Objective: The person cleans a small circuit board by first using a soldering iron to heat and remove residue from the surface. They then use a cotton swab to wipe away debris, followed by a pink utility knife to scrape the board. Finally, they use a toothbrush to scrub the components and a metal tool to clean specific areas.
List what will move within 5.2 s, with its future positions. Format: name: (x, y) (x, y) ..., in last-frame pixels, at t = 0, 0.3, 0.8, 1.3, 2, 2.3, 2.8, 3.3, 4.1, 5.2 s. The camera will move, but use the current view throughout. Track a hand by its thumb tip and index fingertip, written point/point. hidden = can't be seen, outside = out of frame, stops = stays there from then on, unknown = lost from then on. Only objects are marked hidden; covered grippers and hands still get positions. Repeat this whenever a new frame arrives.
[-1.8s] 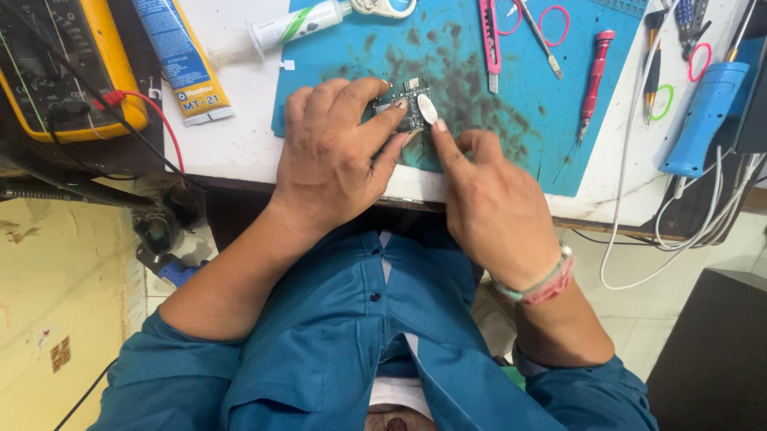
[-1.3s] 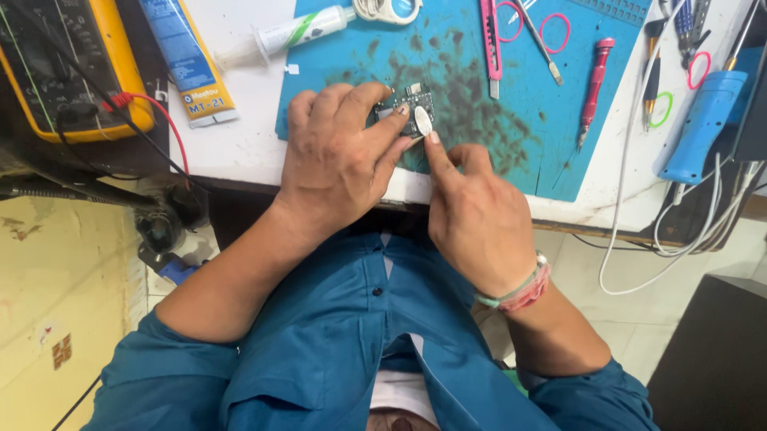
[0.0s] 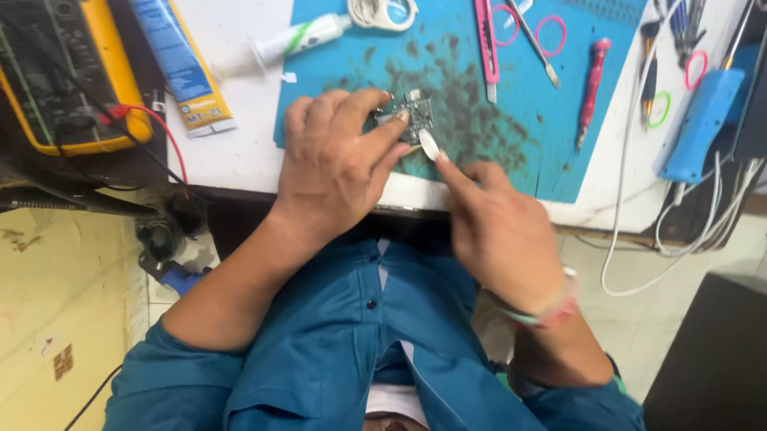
small circuit board: (407, 116) (417, 127) (420, 137) (415, 140) (415, 132) (415, 135) (419, 150) (423, 153) (398, 149) (403, 134)
white and yellow toothbrush: (433, 150) (478, 159) (508, 146) (536, 100) (553, 135) (551, 144) (558, 112) (581, 98) (545, 68) (558, 75)
white syringe with green label: (291, 41) (291, 41) (291, 41) (291, 41) (291, 41) (291, 41) (291, 41) (291, 41) (224, 102) outside
red precision screwdriver: (591, 91) (591, 91) (591, 91) (600, 80) (613, 118) stops
left hand: (407, 146)/(406, 111) (399, 152)/(411, 116) (420, 171)/(395, 106) (409, 168)/(403, 101) (405, 172)/(404, 101) (409, 148)/(405, 102) (408, 161)/(410, 122) (410, 156)/(406, 119) (391, 139)/(366, 94) (406, 131)/(352, 92)
right hand: (455, 198)/(436, 148) (506, 162)/(492, 131) (492, 136)/(497, 126) (542, 107)/(534, 85) (455, 158)/(434, 147) (449, 161)/(426, 150) (471, 176)/(430, 169) (477, 174)/(435, 166) (473, 163)/(430, 154) (479, 170)/(428, 155)

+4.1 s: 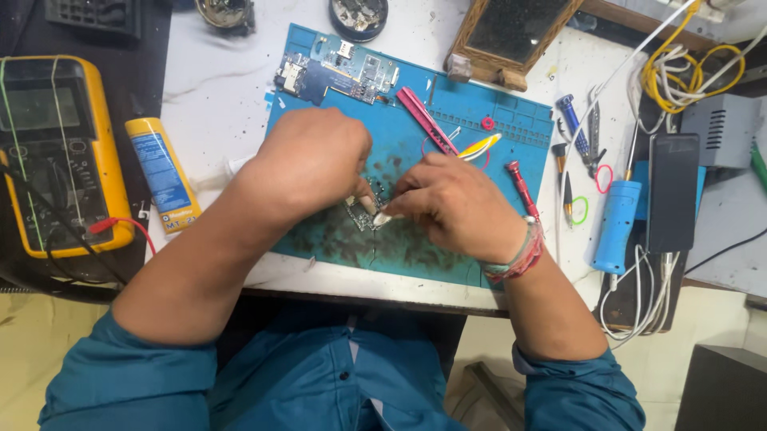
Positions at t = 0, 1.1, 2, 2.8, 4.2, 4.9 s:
small circuit board: (366, 208) (370, 199) (371, 201) (370, 199) (373, 201) (378, 199)
white and yellow toothbrush: (469, 153) (478, 158) (479, 154) (487, 155) (494, 163) (485, 158)
white syringe with green label: (236, 171) (234, 83) stops
left hand: (362, 202)/(343, 169) (373, 197)/(332, 168) (366, 193)/(335, 170) (366, 193)/(334, 168) (369, 192)/(340, 169) (373, 189)/(343, 168)

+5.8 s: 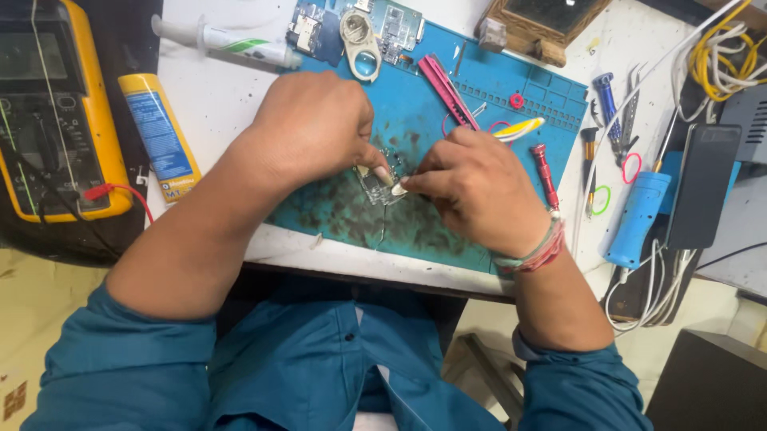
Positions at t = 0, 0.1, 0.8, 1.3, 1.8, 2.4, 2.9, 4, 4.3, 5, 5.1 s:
small circuit board: (382, 180) (386, 185) (385, 183) (388, 180) (390, 170) (390, 170) (390, 171) (391, 164) (389, 170) stops
white and yellow toothbrush: (506, 134) (521, 136) (509, 149) (510, 146) (530, 135) (540, 152) (546, 158) (522, 178) (536, 171) (420, 177) (442, 171)
left hand: (379, 177)/(348, 151) (380, 176)/(349, 151) (383, 176)/(352, 150) (382, 181)/(355, 150) (382, 189)/(378, 139) (385, 192)/(375, 141) (386, 191)/(378, 140) (383, 193)/(375, 143) stops
right hand: (446, 197)/(416, 187) (454, 189)/(423, 182) (436, 215)/(400, 204) (438, 201)/(408, 197) (450, 180)/(425, 174) (432, 183)/(417, 175) (430, 181)/(415, 170) (429, 188)/(417, 180) (425, 185)/(406, 174) (423, 182)/(410, 172) (420, 170)/(409, 162)

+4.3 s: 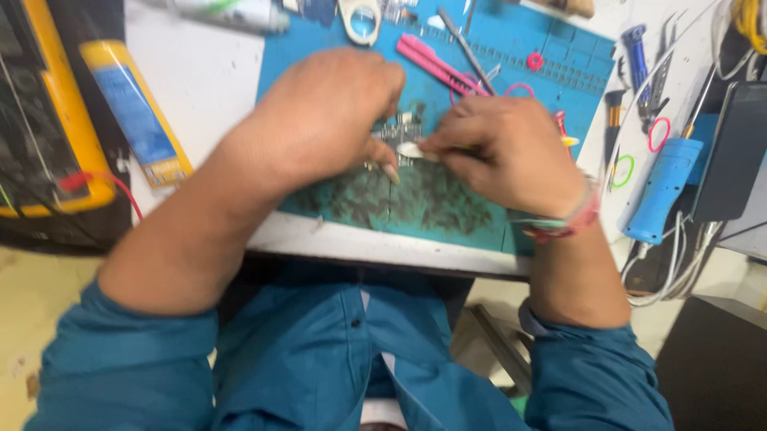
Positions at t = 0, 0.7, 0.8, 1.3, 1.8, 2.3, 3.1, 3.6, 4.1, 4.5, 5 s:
small circuit board: (395, 139) (395, 137) (393, 140) (396, 136) (393, 151) (391, 155) stops
white and yellow toothbrush: (566, 141) (431, 147) (458, 141) (418, 118) (435, 129) (404, 148) (399, 160) (395, 168) (396, 156) (393, 141) (385, 145)
left hand: (389, 166)/(380, 106) (385, 165)/(378, 106) (385, 167)/(378, 106) (388, 167)/(376, 106) (367, 178)/(399, 107) (375, 177)/(384, 115) (378, 185)/(387, 117) (380, 177)/(388, 114) (382, 182)/(386, 116) (376, 185)/(383, 115) (379, 188)/(382, 117)
right hand: (436, 156)/(415, 144) (434, 152)/(420, 141) (430, 139)/(419, 130) (440, 147)/(426, 138) (444, 143)/(446, 131) (426, 164)/(417, 153) (414, 172)/(402, 160) (416, 186)/(409, 174) (412, 167)/(400, 154) (409, 153)/(404, 142) (402, 158)/(393, 146)

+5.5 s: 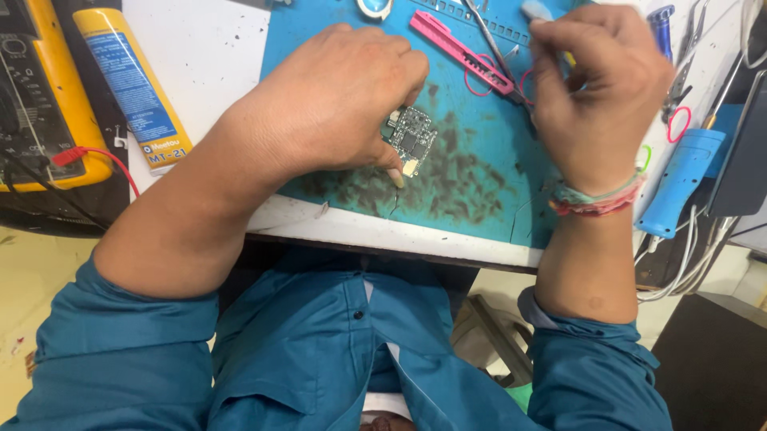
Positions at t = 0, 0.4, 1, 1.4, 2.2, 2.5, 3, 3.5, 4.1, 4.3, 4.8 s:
small circuit board: (409, 139) (399, 125) (401, 121) (401, 119) (398, 121) (398, 124) (396, 121) (398, 121) (397, 121) (399, 121) (401, 115)
white and yellow toothbrush: (570, 57) (600, 65) stops
pink utility knife: (461, 53) (472, 41) (523, 111) (504, 115) (499, 120) (503, 118) (490, 130) (493, 126) (492, 127) (495, 124) (505, 112)
left hand: (394, 174)/(394, 96) (385, 159)/(380, 81) (389, 156)/(384, 80) (386, 152)/(382, 72) (383, 153)/(386, 63) (383, 152)/(383, 67) (383, 150)/(387, 60) stops
right hand: (532, 52)/(534, 36) (492, 81)/(499, 49) (468, 107)/(459, 97) (431, 125)/(434, 112) (435, 130)/(430, 121) (432, 129)/(433, 120) (430, 131)/(428, 126) (433, 131)/(431, 123) (431, 130)/(427, 124) (431, 132)/(428, 125) (439, 110)/(441, 101)

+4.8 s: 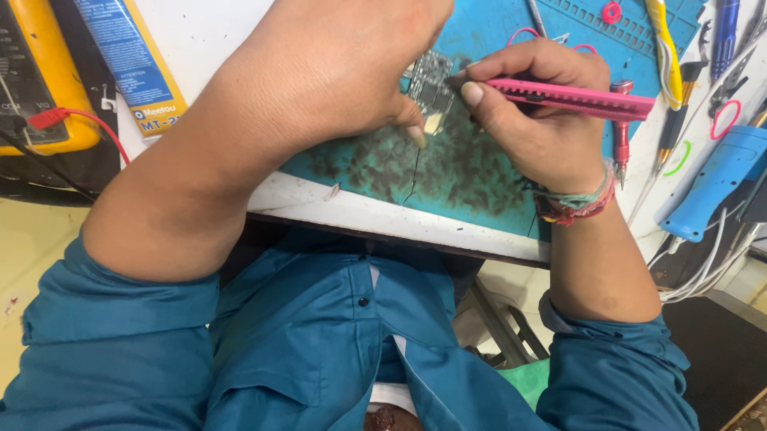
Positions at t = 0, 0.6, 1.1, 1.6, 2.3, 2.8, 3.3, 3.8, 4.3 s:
small circuit board: (430, 92) (433, 83) (428, 83) (426, 82) (427, 82) (432, 83) (433, 78) stops
pink utility knife: (561, 97) (550, 99) (545, 106) (541, 108) (544, 106) (571, 96) (562, 102) (553, 104) (551, 108)
right hand: (474, 88)/(477, 77) (465, 84)/(469, 63) (465, 82)/(467, 71) (456, 88)/(459, 75) (466, 89)/(466, 78) (504, 73)/(502, 61) (490, 73)/(493, 61) (474, 81)/(482, 72) (476, 89)/(484, 80)

